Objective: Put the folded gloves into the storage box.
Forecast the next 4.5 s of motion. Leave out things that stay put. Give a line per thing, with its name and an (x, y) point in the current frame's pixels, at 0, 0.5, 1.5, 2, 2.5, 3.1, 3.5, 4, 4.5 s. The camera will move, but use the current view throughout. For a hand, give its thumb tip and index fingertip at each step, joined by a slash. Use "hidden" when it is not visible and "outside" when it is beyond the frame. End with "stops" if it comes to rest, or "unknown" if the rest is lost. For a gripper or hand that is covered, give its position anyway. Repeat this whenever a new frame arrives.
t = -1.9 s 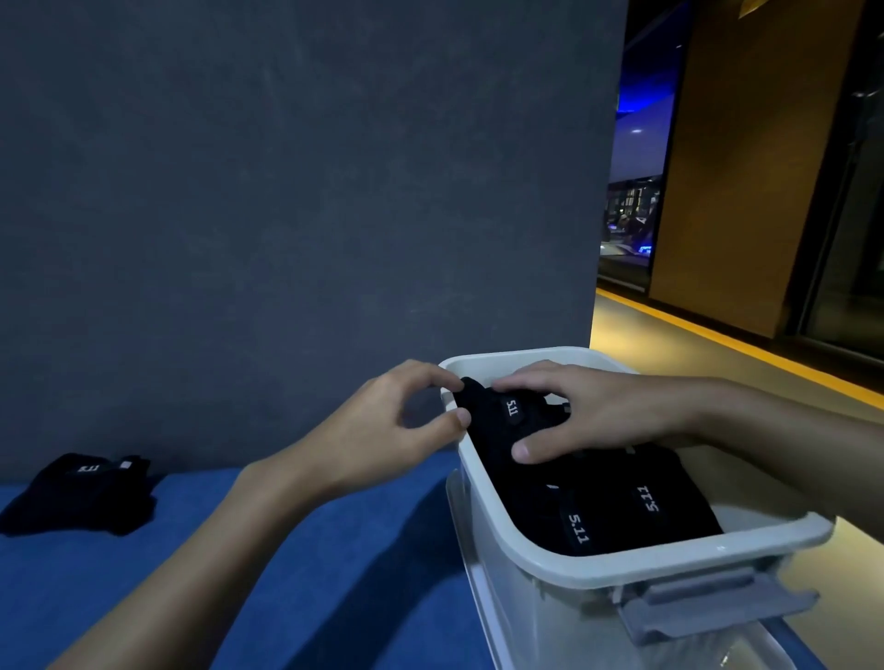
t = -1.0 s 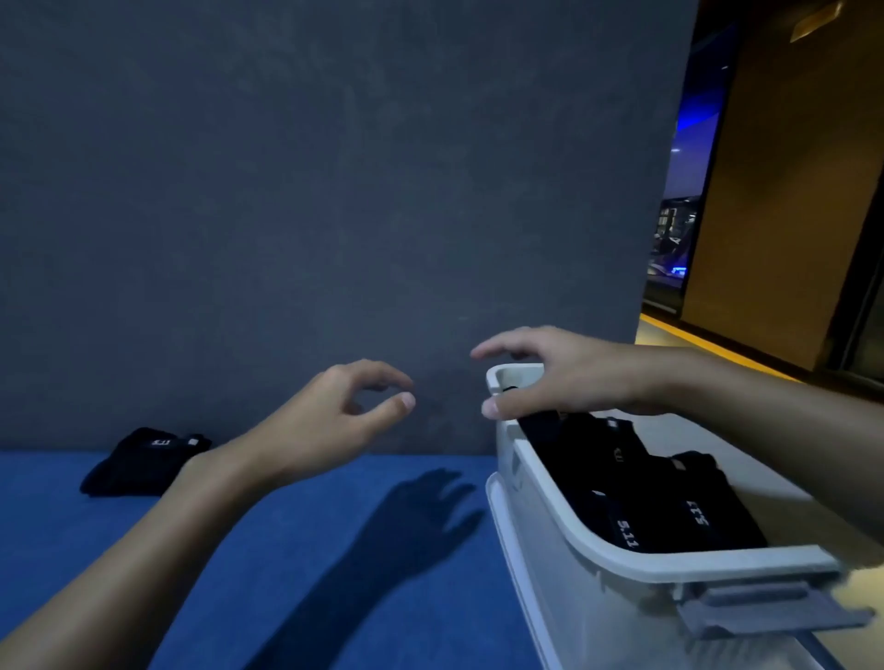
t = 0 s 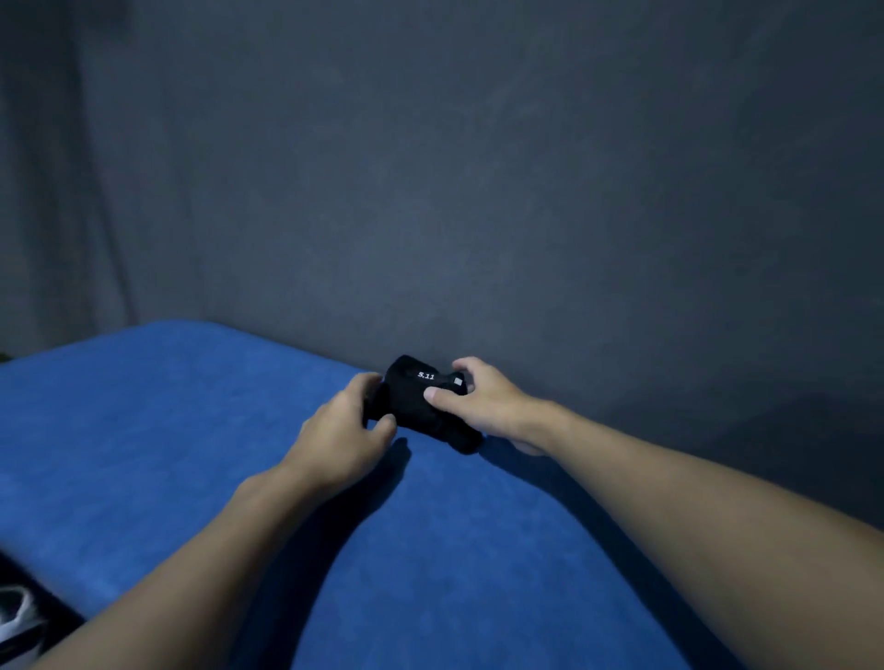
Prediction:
folded black gloves: (421, 403) (430, 427) (576, 382) outside outside outside outside outside (759, 406)
left hand: (387, 419)/(383, 381) (434, 405)/(395, 382) (562, 328)/(565, 326) outside outside outside outside outside outside
right hand: (424, 390)/(452, 361) (436, 441)/(440, 370) (615, 361)/(629, 221) outside outside outside outside outside outside

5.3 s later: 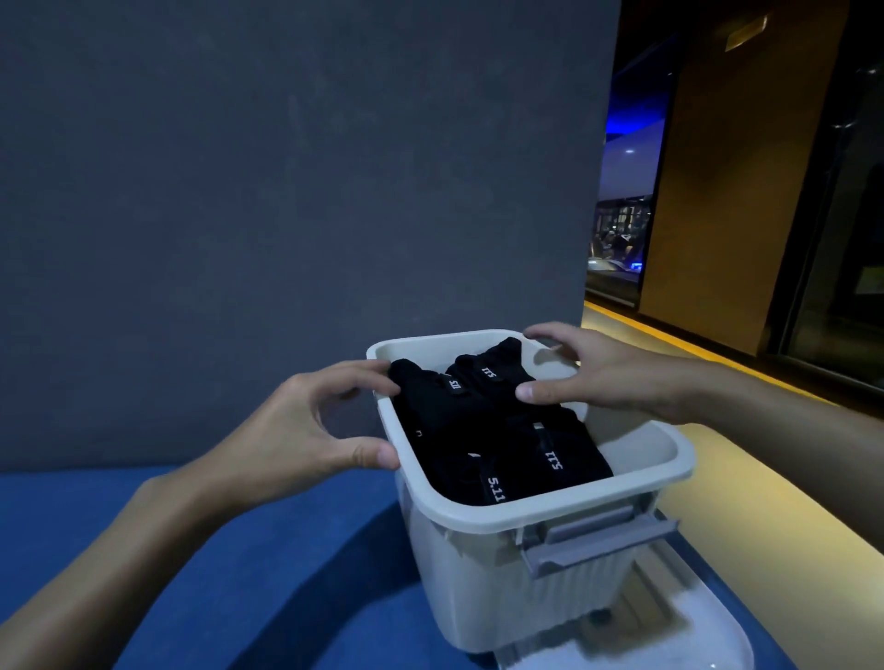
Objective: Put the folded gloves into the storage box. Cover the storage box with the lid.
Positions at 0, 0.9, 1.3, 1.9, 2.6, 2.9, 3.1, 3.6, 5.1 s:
white plastic storage box: (518, 486) (289, 509) (253, 563) (243, 652) stops
white plastic lid: (656, 622) (656, 622) (656, 622) (656, 622) (704, 639) (859, 640) (809, 517) (345, 390) (240, 454)
left hand: (402, 468)/(406, 391) (145, 526)/(176, 447) (234, 586)/(278, 478) outside/(511, 631) (601, 579)/(603, 572) (710, 432)/(718, 391) (703, 364)/(731, 258) (379, 382)/(406, 255) (222, 563)/(275, 483)
right hand: (520, 389)/(517, 330) (328, 391)/(337, 365) (424, 419)/(414, 419) outside (716, 664)/outside (865, 556)/outside outside (544, 340)/(644, 196) (384, 482)/(396, 426)

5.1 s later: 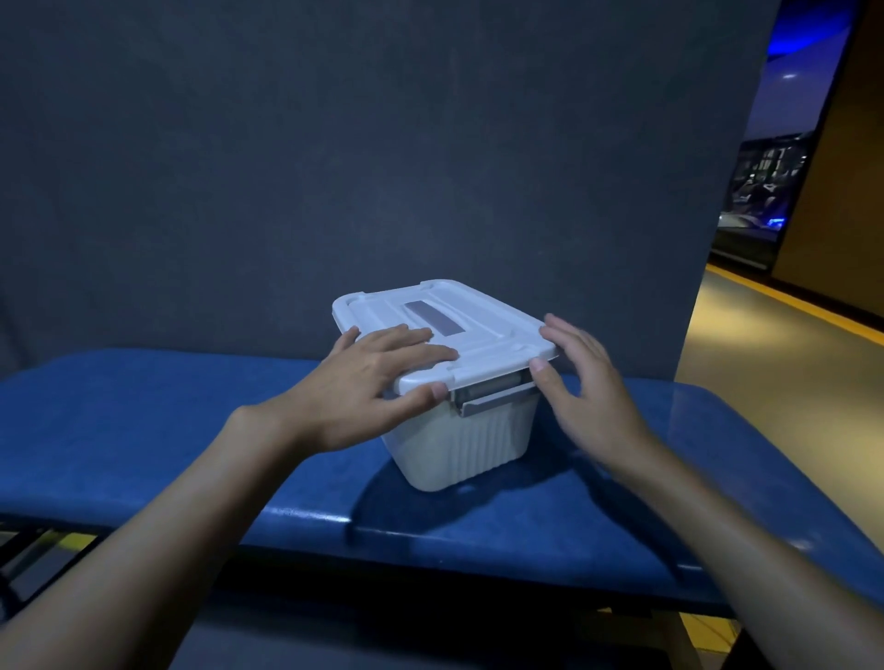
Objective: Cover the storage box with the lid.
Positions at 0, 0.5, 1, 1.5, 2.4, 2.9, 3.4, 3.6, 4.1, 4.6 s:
white plastic storage box: (453, 421) (453, 421) (453, 421) (467, 424) (478, 420) (476, 427) (476, 427) (476, 427) (476, 427) (418, 398)
white plastic lid: (439, 323) (441, 326) (441, 326) (446, 327) (477, 334) (482, 336) (482, 336) (482, 336) (482, 336) (416, 320)
left hand: (440, 382)/(456, 350) (473, 416)/(466, 362) (473, 387)/(461, 363) (466, 404)/(449, 367) (422, 394)/(407, 346) (375, 351)/(346, 319) (389, 367)/(331, 309) (389, 365)/(333, 311) (399, 363)/(372, 306) (354, 350)/(336, 301)
right hand: (532, 359)/(538, 324) (520, 401)/(527, 339) (519, 358)/(528, 344) (516, 373)/(518, 336) (563, 378)/(551, 354) (400, 384)/(412, 331) (396, 395)/(405, 326) (396, 394)/(407, 332) (415, 394)/(424, 327) (447, 362)/(500, 302)

